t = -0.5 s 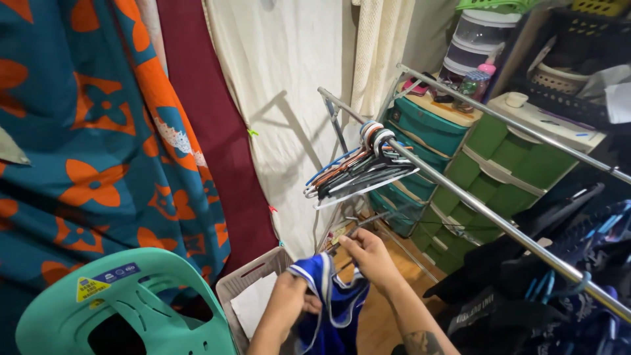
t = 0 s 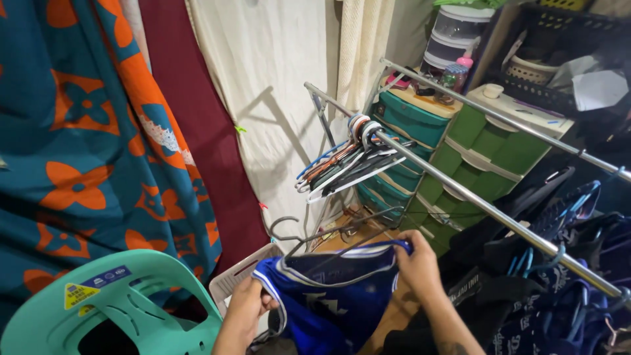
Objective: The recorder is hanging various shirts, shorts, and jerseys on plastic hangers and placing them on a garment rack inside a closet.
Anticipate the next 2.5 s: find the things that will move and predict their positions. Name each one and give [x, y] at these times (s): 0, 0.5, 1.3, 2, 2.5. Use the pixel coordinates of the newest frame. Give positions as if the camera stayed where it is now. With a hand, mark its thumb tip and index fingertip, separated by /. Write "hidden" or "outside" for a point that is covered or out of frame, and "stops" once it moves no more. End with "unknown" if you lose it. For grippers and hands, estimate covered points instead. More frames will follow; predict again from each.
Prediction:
blue jersey with white trim: [333, 301] [340, 294] [342, 288] [374, 279] [341, 288]
thin dark hanger: [320, 240] [347, 249] [367, 251] [406, 223] [368, 267]
left hand: [261, 272]/[269, 282] [269, 276]/[270, 278] [300, 260]/[319, 281] [371, 269]/[356, 251] [376, 289]/[371, 276]
right hand: [397, 248]/[400, 237] [412, 236]/[405, 236] [374, 250]/[378, 240] [396, 223]/[392, 220] [372, 259]/[362, 265]

